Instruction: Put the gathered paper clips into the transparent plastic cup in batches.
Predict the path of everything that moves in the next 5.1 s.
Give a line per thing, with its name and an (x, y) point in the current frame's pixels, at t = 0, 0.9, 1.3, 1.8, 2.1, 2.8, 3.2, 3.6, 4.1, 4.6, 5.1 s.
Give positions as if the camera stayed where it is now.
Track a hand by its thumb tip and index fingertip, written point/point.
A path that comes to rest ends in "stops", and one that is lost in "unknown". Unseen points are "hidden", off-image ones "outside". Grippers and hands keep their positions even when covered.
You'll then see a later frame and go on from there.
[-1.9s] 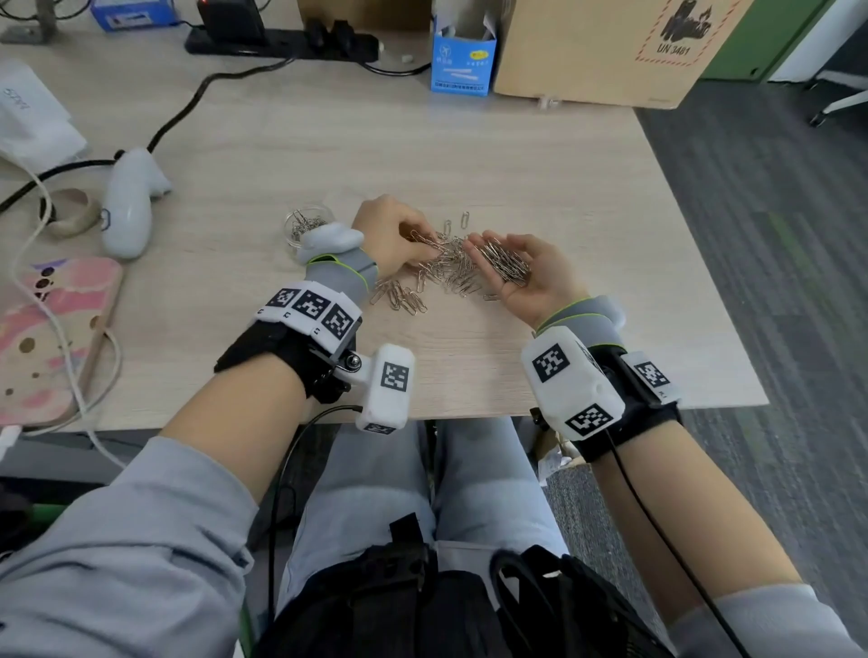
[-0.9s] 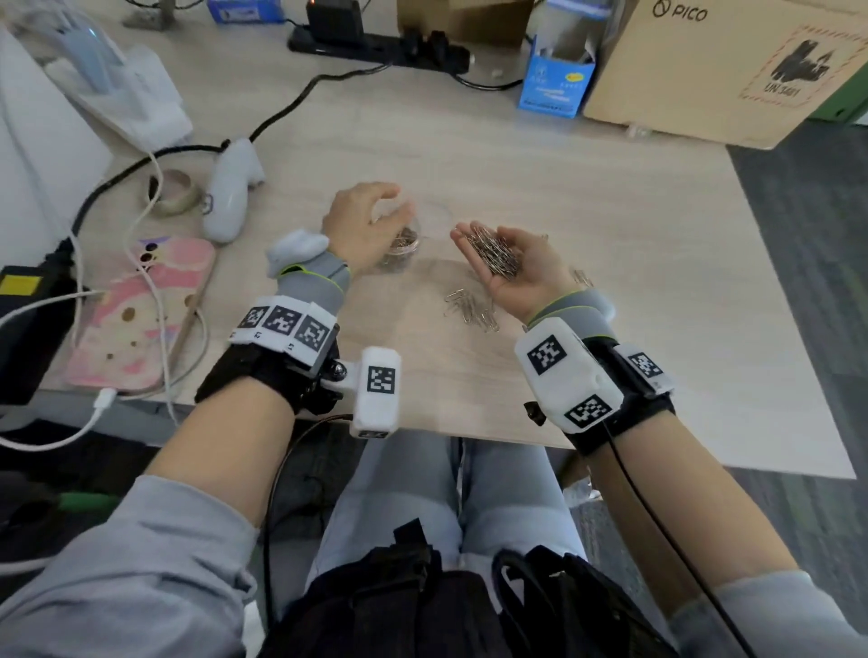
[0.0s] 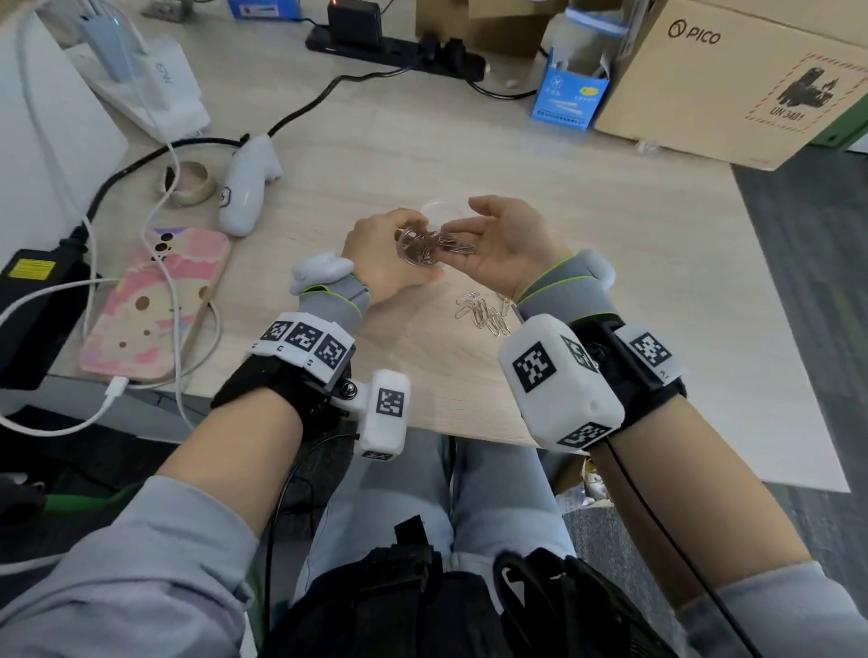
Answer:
bunch of metal paper clips: (526, 294) (526, 294) (526, 294) (561, 302) (530, 305) (546, 296) (549, 283) (609, 278) (627, 303) (620, 313) (619, 318)
left hand: (449, 277)/(430, 228) (428, 240)/(432, 238) (517, 262)/(530, 249) (552, 309)/(546, 276) (512, 338)/(506, 283) (565, 331)/(546, 274) (556, 290)/(547, 274) (614, 296)/(615, 277) (602, 296)/(585, 278) (562, 355)/(558, 290) (546, 301)/(548, 293)
right hand: (462, 205)/(438, 219) (529, 236)/(513, 236) (579, 271)/(574, 258) (592, 288)/(587, 274) (568, 324)/(591, 296) (601, 281)/(582, 282) (609, 278)/(587, 276) (609, 261)/(591, 257) (625, 277)/(606, 269) (624, 289)/(607, 280) (621, 295)/(605, 286)

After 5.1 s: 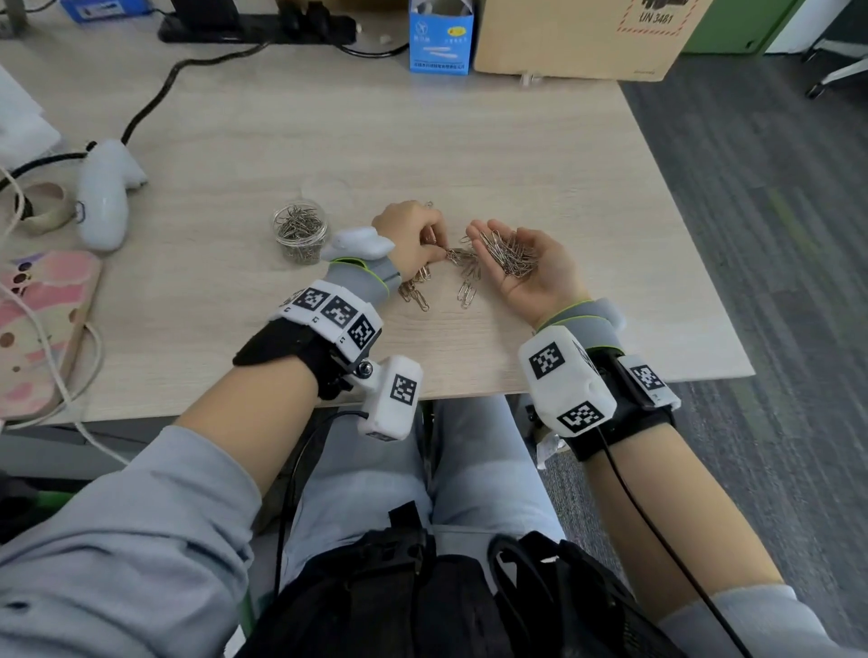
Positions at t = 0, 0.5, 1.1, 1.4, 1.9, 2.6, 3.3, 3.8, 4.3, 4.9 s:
bunch of metal paper clips: (507, 254) (501, 245) (530, 241) (527, 246) (506, 258) (502, 254) (449, 236) (384, 220) (336, 212) (323, 205)
left hand: (443, 253)/(445, 245) (467, 221)/(468, 214) (501, 236)/(491, 213) (480, 292)/(472, 264) (426, 313)/(436, 264) (440, 253)/(431, 240) (448, 224)/(455, 203) (334, 241)/(305, 190) (332, 246)/(323, 211) (336, 245)/(324, 204)
right hand: (511, 232)/(490, 225) (503, 221)/(479, 218) (527, 221)/(517, 210) (525, 225)/(513, 213) (499, 233)/(488, 222) (501, 232)/(482, 225) (442, 209)/(426, 196) (382, 203)/(361, 190) (345, 190)/(320, 193) (347, 168)/(325, 199)

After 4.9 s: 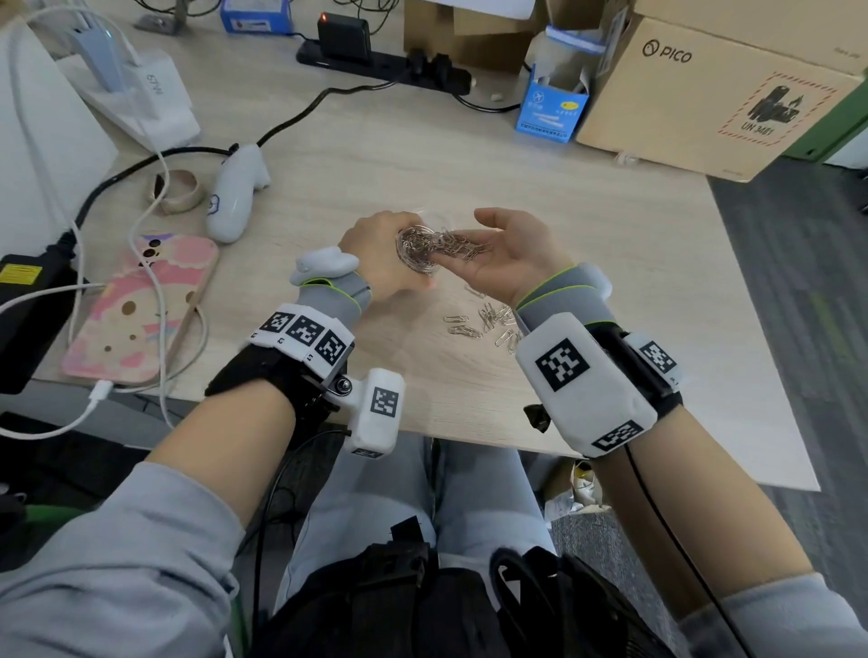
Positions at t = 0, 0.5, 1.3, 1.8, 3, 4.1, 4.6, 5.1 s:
bunch of metal paper clips: (442, 246) (410, 253) (413, 262) stops
small bunch of paper clips: (486, 322) (486, 322) (486, 322) (486, 322) (534, 339) (528, 326) (514, 301) (491, 262)
left hand: (438, 281)/(432, 241) (435, 287)/(424, 246) (420, 254)/(420, 241) (408, 247)/(406, 246) (507, 289)/(489, 253) (498, 321)/(496, 305) (482, 303)/(478, 300) (452, 239)/(451, 240)
right hand: (470, 217)/(437, 238) (456, 197)/(430, 233) (448, 237)/(440, 235) (415, 245)/(424, 249) (519, 346)/(533, 300) (501, 323)/(506, 298) (508, 298)/(511, 289) (484, 272)/(490, 272)

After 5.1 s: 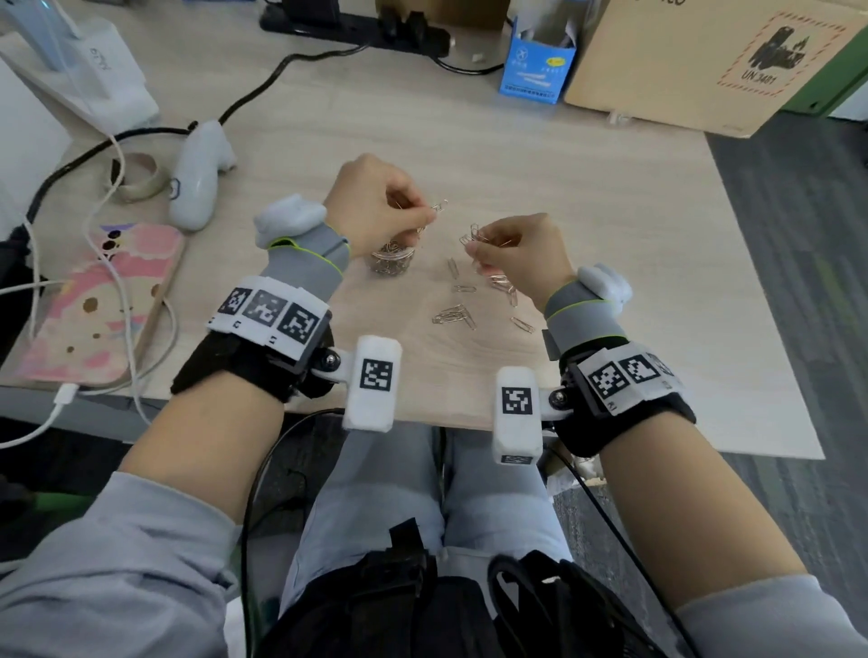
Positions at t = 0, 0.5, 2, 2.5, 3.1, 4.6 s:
small bunch of paper clips: (469, 237) (394, 214) hidden hidden hidden hidden
few loose paper clips: (456, 315) (456, 315) (479, 292) (489, 306) (481, 293) (465, 246)
left hand: (433, 214)/(431, 216) (395, 224)/(391, 214) (461, 297)/(459, 279) (453, 320)/(455, 284) (489, 333)/(473, 274) (441, 206)/(435, 199)
right hand: (470, 249)/(476, 249) (394, 220)/(402, 224) (517, 306)/(505, 293) (522, 338)/(533, 310) (491, 304)/(503, 265) (468, 248)/(480, 251)

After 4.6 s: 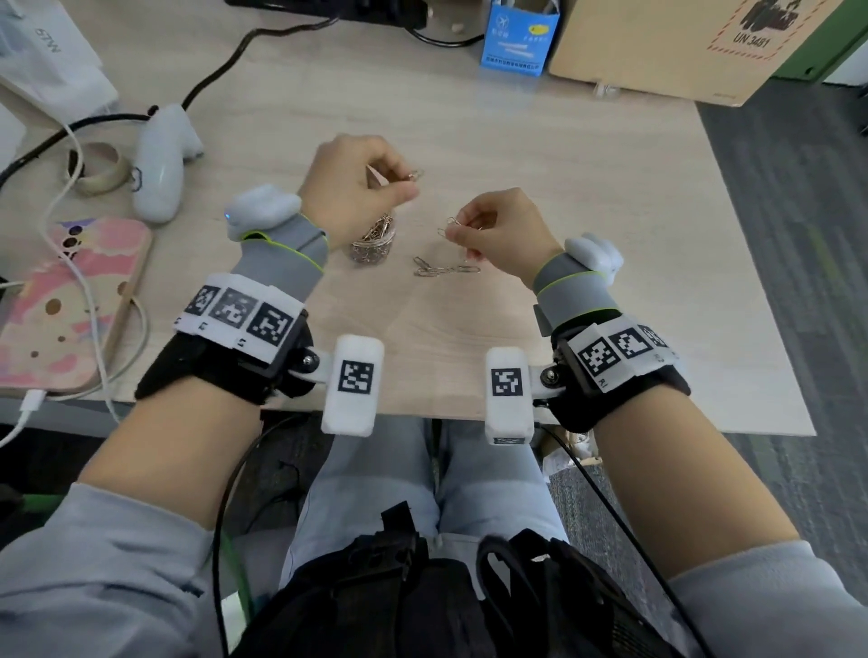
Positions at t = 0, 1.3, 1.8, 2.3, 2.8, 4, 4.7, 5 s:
few loose paper clips: (445, 231) (376, 211) hidden hidden hidden hidden hidden hidden
few loose paper clips: (442, 269) (442, 269) (442, 269) (461, 264) (456, 266) (370, 207) hidden hidden
left hand: (418, 189)/(411, 181) (378, 204)/(382, 195) (372, 197)/(378, 194) (432, 274)/(431, 260) (432, 272)/(437, 274) (365, 203)/(357, 201) (369, 195)/(373, 189) (460, 270)/(457, 266)
right hand: (449, 232)/(461, 235) (384, 216)/(385, 208) (444, 211)/(427, 209) (492, 268)/(480, 249) (458, 274)/(464, 269) (376, 211)/(386, 207) (456, 206)/(427, 197) (471, 251)/(457, 247)

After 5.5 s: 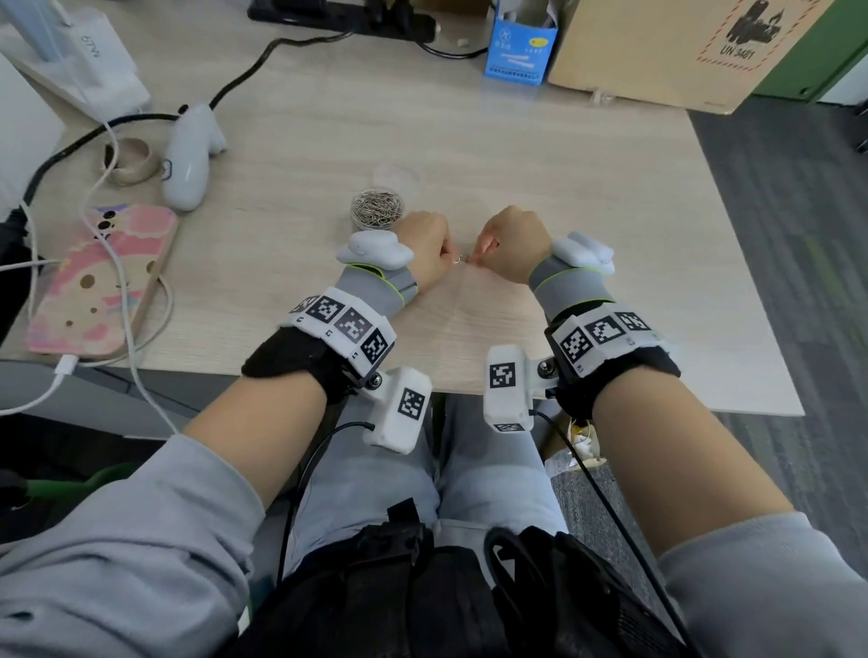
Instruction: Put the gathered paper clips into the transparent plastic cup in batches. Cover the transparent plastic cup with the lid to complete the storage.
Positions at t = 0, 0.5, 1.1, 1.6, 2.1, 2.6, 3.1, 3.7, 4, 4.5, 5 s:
transparent plastic cup: (377, 210) (377, 210) (377, 210) (373, 201) (378, 211) (377, 211) (404, 215) (435, 206) (450, 206) (460, 208) (457, 202)
clear round lid: (396, 182) (396, 182) (395, 178) (416, 196) (434, 204) (411, 201) (417, 206) (448, 206) (465, 204) (473, 206) (472, 202)
bunch of metal paper clips: (377, 208) (377, 208) (377, 208) (374, 201) (378, 203) (378, 209) (408, 213) (436, 207) (450, 205) (460, 209) (456, 202)
left hand: (447, 253)/(447, 257) (373, 175)/(372, 170) (362, 180)/(371, 181) (414, 226)/(396, 191) (417, 211)/(390, 188) (417, 246)/(389, 202) (438, 246)/(421, 199) (467, 232)/(456, 200) (487, 231)/(467, 200) (490, 233)/(473, 207) (489, 236)/(477, 191)
right hand: (472, 258)/(472, 260) (404, 208)/(408, 209) (413, 177)/(422, 181) (429, 179)/(429, 182) (457, 185)/(451, 180) (408, 215)/(414, 196) (406, 236)/(420, 196) (428, 186)/(459, 218) (440, 166)/(474, 217) (448, 196)/(475, 223) (458, 206)/(470, 180)

